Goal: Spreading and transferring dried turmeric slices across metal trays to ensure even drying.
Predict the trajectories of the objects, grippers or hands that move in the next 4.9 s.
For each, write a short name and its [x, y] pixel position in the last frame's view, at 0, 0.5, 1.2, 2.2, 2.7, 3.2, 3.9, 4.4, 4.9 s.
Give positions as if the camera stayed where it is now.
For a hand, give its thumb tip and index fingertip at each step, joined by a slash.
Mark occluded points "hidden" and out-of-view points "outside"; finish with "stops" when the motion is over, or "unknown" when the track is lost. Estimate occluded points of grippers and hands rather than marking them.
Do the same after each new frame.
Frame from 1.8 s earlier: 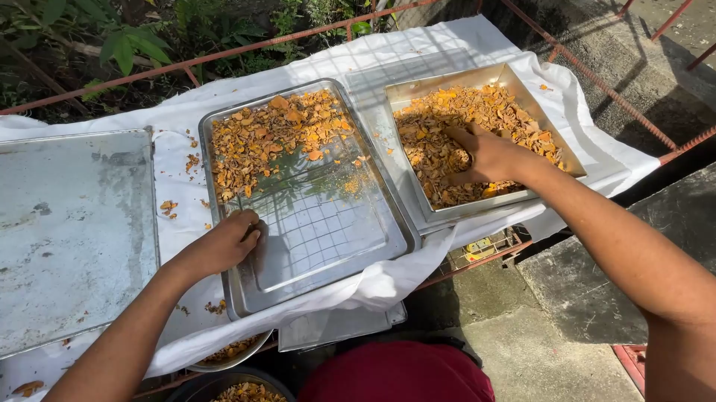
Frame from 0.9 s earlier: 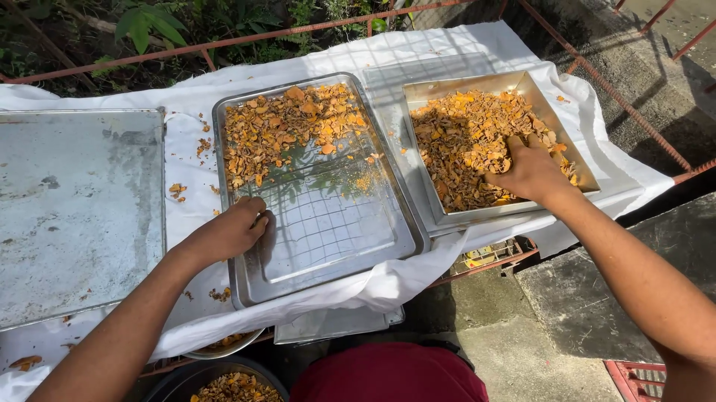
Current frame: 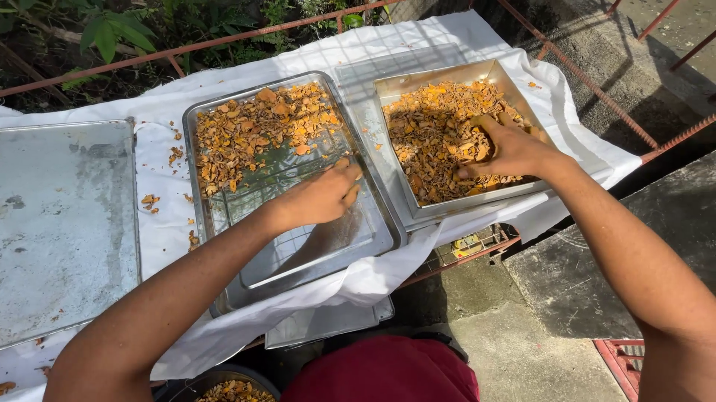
handful of dried turmeric slices: hidden [468, 146] [466, 150] [475, 131] [406, 66] [284, 103] [259, 116] [272, 108] [301, 105]
left hand: [356, 188]/[354, 188] [478, 160]/[441, 122] [454, 176]/[448, 133] [473, 156]/[457, 117] [398, 101]/[387, 51] [279, 130]/[260, 93] [252, 143]/[237, 104] [269, 131]/[244, 95] [296, 131]/[275, 98]
right hand: [451, 177]/[470, 123] [462, 175]/[474, 126] [467, 184]/[476, 132] [466, 157]/[487, 125] [407, 104]/[426, 44] [298, 131]/[299, 82] [266, 141]/[272, 95] [285, 130]/[286, 88] [307, 127]/[315, 92]

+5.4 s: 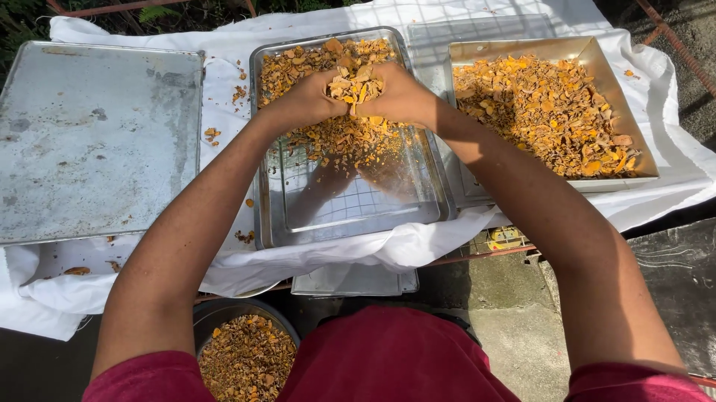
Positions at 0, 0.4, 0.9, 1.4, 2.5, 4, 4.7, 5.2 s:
handful of dried turmeric slices: [354, 85] [302, 106] [294, 117] [293, 126] hidden hidden hidden hidden
handful of dried turmeric slices: hidden hidden hidden hidden hidden [529, 146] [580, 98] [577, 44]
left hand: [345, 108]/[357, 91] [296, 125]/[301, 90] [292, 139]/[285, 134] [289, 146]/[293, 132] [420, 140]/[415, 115] [503, 178]/[492, 130] [549, 125]/[541, 107] [543, 68]/[540, 52]
right hand: [358, 111]/[357, 102] [301, 128]/[303, 88] [300, 137]/[299, 109] [295, 148]/[301, 121] [518, 127]/[542, 105] [534, 166]/[554, 115] [570, 115]/[577, 93] [577, 58]/[619, 60]

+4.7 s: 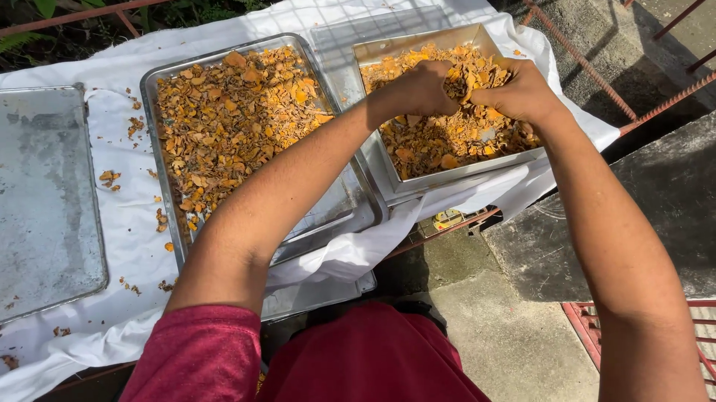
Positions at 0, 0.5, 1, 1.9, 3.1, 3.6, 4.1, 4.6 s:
handful of dried turmeric slices: [474, 82] [460, 33] [317, 76] [293, 142] [303, 189] [261, 215] [288, 209] [229, 218]
left hand: [454, 111]/[443, 95] [436, 58]/[431, 44] [305, 111]/[300, 95] [290, 172]/[267, 170] [297, 219]/[290, 194] [256, 242]/[260, 216] [270, 236]/[274, 222] [216, 239]/[220, 230]
right hand: [469, 99]/[472, 77] [463, 46]/[497, 44] [322, 99]/[333, 55] [301, 162]/[309, 113] [315, 197]/[304, 167] [262, 237]/[246, 201] [293, 227]/[278, 204] [239, 235]/[233, 222]

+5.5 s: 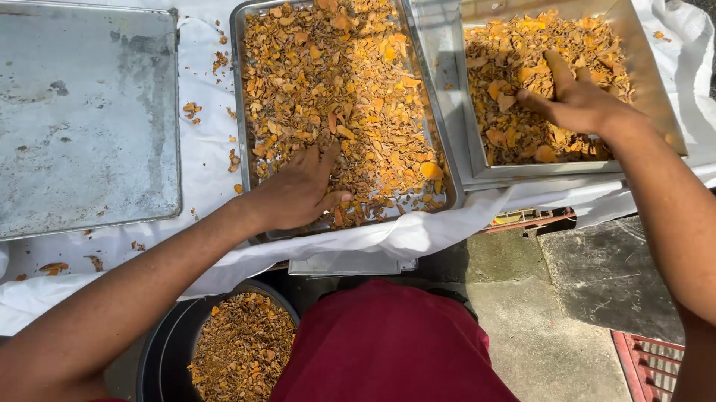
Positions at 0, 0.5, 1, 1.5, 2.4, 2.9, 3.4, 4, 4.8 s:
handful of dried turmeric slices: hidden hidden [533, 106] [575, 85] [408, 19] [358, 10] [312, 19] hidden hidden
left hand: [351, 193]/[341, 148] [349, 195]/[348, 147] [409, 138]/[390, 100] [341, 156]/[334, 143] [301, 142]/[291, 144] [297, 139]/[287, 144] [301, 144]/[290, 137] [290, 140]/[281, 114] [308, 131]/[287, 105]
right hand: [519, 95]/[550, 50] [523, 136]/[547, 91] [507, 122]/[522, 93] [560, 96]/[564, 75] [391, 30]/[409, 7] [338, 24]/outside [292, 18]/outside [274, 60]/[292, 32] [314, 40]/[335, 16]

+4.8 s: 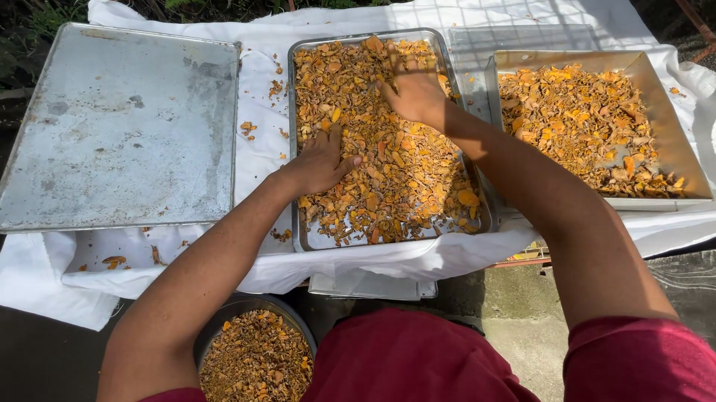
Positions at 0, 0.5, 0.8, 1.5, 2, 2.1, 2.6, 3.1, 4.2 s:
handful of dried turmeric slices: hidden hidden hidden hidden hidden [537, 138] [574, 111] [517, 37] [373, 121]
left hand: [361, 152]/[339, 129] [358, 152]/[335, 130] [359, 156]/[342, 128] [372, 150]/[348, 118] [387, 174]/[377, 137] [389, 192]/[386, 148] [376, 190]/[374, 157] [336, 155]/[321, 133] [155, 227]/[160, 184]
right hand: [372, 74]/[389, 56] [371, 79]/[393, 65] [375, 68]/[404, 50] [555, 95]/[583, 72] [511, 146]/[527, 104] [514, 150]/[526, 116] [557, 121]/[587, 95] [507, 39]/[499, 43] [355, 137]/[362, 105]

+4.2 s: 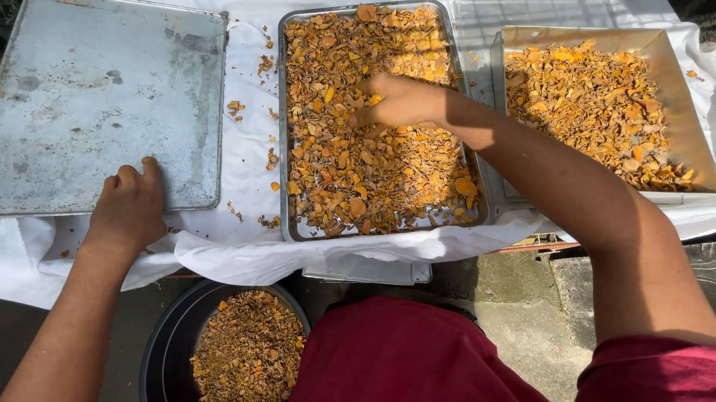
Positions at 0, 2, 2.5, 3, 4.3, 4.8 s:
flat dull gray baking sheet: [110, 106] hidden [207, 352] [279, 328] [382, 276] [382, 276]

